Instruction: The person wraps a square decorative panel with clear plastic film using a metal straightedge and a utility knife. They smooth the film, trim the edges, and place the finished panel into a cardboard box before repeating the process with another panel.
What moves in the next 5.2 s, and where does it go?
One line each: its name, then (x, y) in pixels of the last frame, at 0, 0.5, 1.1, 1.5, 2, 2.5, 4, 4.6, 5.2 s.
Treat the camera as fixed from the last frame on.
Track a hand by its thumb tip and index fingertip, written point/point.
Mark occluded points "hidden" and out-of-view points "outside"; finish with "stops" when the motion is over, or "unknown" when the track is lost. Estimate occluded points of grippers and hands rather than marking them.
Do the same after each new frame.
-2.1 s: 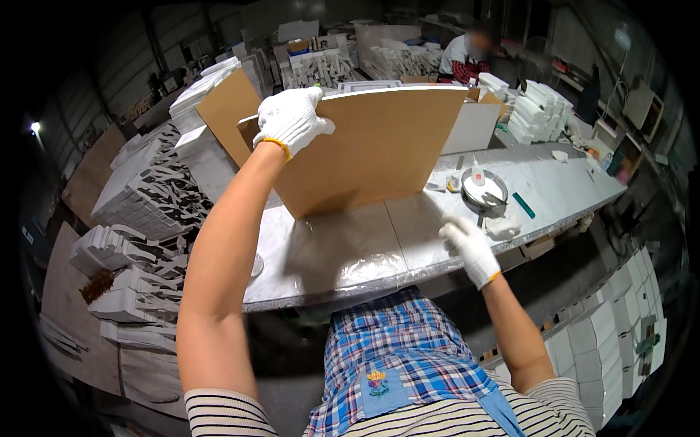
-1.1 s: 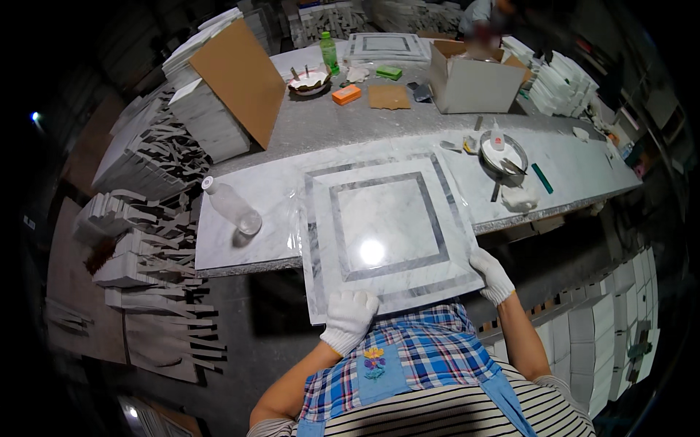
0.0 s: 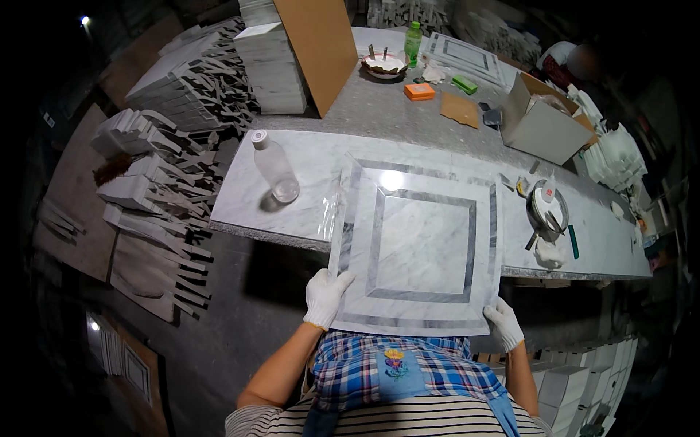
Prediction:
right hand: (487, 307)/(482, 298) (519, 201)/(526, 187) (354, 168)/(347, 148) (347, 173)/(348, 167) (344, 173)/(344, 165) (360, 162)/(359, 159) (381, 159)/(394, 162) (469, 158)/(477, 166) (501, 184)/(498, 186)

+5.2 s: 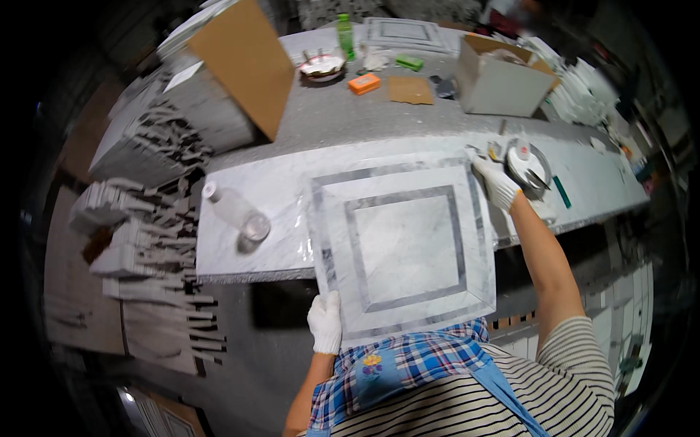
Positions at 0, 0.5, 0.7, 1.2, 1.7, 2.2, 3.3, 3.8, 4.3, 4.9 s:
clear plastic bottle with white cap: (237, 212) (237, 212) (237, 212) (237, 212) (237, 212) (237, 212) (256, 232) (275, 252) (275, 245) (220, 213)
crumpled white rag: (541, 213) (541, 213) (541, 213) (541, 213) hidden hidden (545, 209) (432, 191) (332, 184) (327, 159)
left hand: (334, 293)/(332, 306) (340, 278)/(337, 291) (341, 284)/(337, 299) (345, 286)/(339, 303) (335, 284)/(315, 286) (256, 229)/(219, 223) (274, 264)/(247, 240) (296, 274)/(275, 263) (297, 261)/(281, 264) (257, 224)/(222, 218)
right hand: (469, 156)/(467, 158) (470, 177)/(463, 177) (470, 179)/(464, 182) (473, 179)/(476, 176) (477, 181)/(484, 177) (526, 171)/(525, 167) (538, 209)/(543, 201) (430, 202)/(423, 192) (327, 218)/(325, 214) (312, 184)/(313, 181)

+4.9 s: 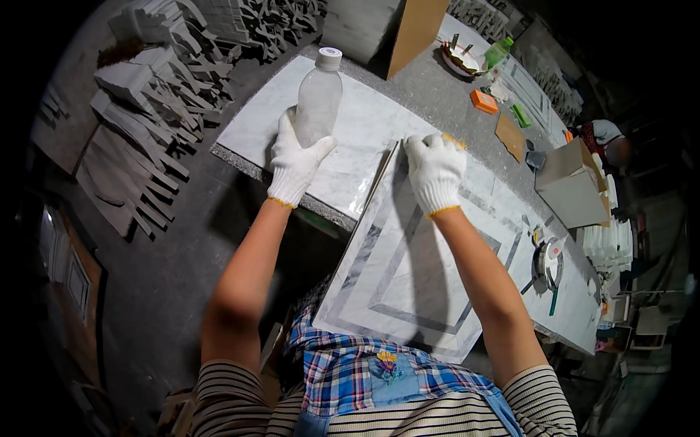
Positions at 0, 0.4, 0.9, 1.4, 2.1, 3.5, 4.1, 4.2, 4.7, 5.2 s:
crumpled white rag: (452, 143) (459, 211) hidden hidden (516, 293) stops
flat metal scraper blade: hidden hidden hidden hidden hidden (541, 277) (505, 240) (461, 231) (404, 191) (404, 182)
left hand: (334, 141)/(296, 107) (335, 131)/(297, 100) (318, 211)/(313, 205) (346, 244)/(346, 249) (362, 253)/(342, 259) (343, 168)/(328, 171) (351, 170)/(339, 170) (352, 169)/(338, 173) (357, 165)/(345, 169) (358, 167)/(346, 171)
right hand: (414, 149)/(417, 148) (426, 228)/(424, 216) (526, 276)/(533, 275) (520, 285)/(525, 279) (520, 278)/(535, 263) (542, 281)/(546, 282) (503, 250)/(498, 250) (462, 242)/(464, 233) (398, 201)/(412, 180) (401, 189)/(412, 172)

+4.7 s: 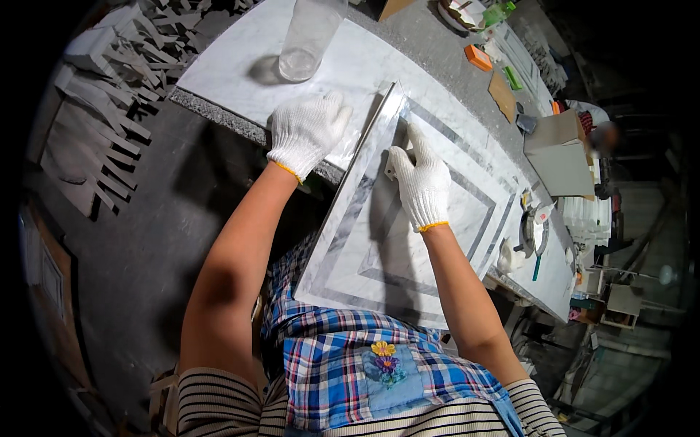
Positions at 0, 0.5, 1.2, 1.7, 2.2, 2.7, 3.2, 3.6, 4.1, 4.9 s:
flat metal scraper blade: (399, 140) (401, 129) (399, 132) (405, 126) (402, 122) (409, 123) stops
right hand: (394, 150)/(408, 129) (397, 137)/(410, 119) (395, 142)/(407, 122) (403, 136)/(415, 117) (402, 131)/(412, 111) (410, 130)/(419, 112) (413, 127)/(414, 112) (414, 130)/(417, 112) (410, 129)/(415, 110) (411, 126)/(413, 107)

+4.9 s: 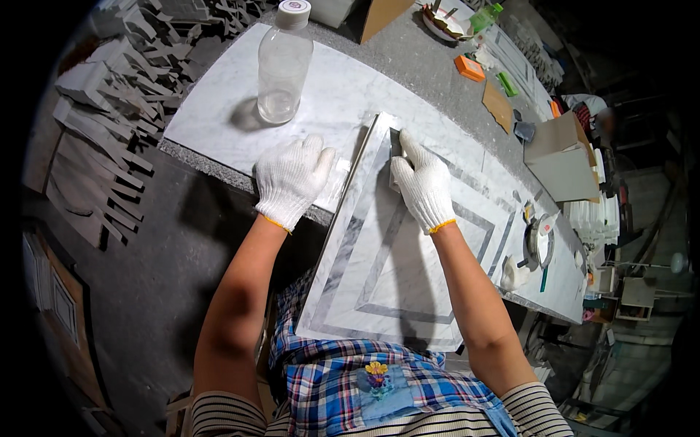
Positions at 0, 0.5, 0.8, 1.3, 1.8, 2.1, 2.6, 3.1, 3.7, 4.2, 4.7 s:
flat metal scraper blade: (395, 147) (395, 150) (397, 149) (394, 150) (394, 156) (396, 157) (395, 151) (394, 157) stops
right hand: (399, 157)/(401, 135) (401, 159)/(398, 140) (404, 159)/(402, 133) (399, 163)/(400, 139) (401, 169)/(397, 147) (400, 169)/(399, 147) (400, 162)/(400, 140) (401, 171)/(400, 144) stops

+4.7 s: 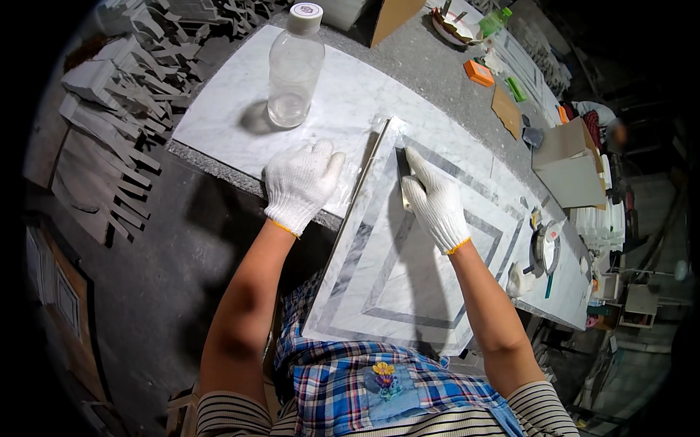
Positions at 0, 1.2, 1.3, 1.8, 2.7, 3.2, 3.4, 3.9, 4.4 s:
flat metal scraper blade: (404, 167) (404, 170) (404, 171) (403, 168) (405, 171) (395, 178) (391, 180) (401, 173) (400, 174)
right hand: (409, 178)/(409, 153) (415, 183)/(409, 158) (415, 183)/(410, 156) (411, 181)/(406, 158) (418, 184)/(407, 161) (407, 188)/(398, 164) (405, 193)/(396, 167) (406, 188)/(406, 161) (410, 186)/(405, 159)

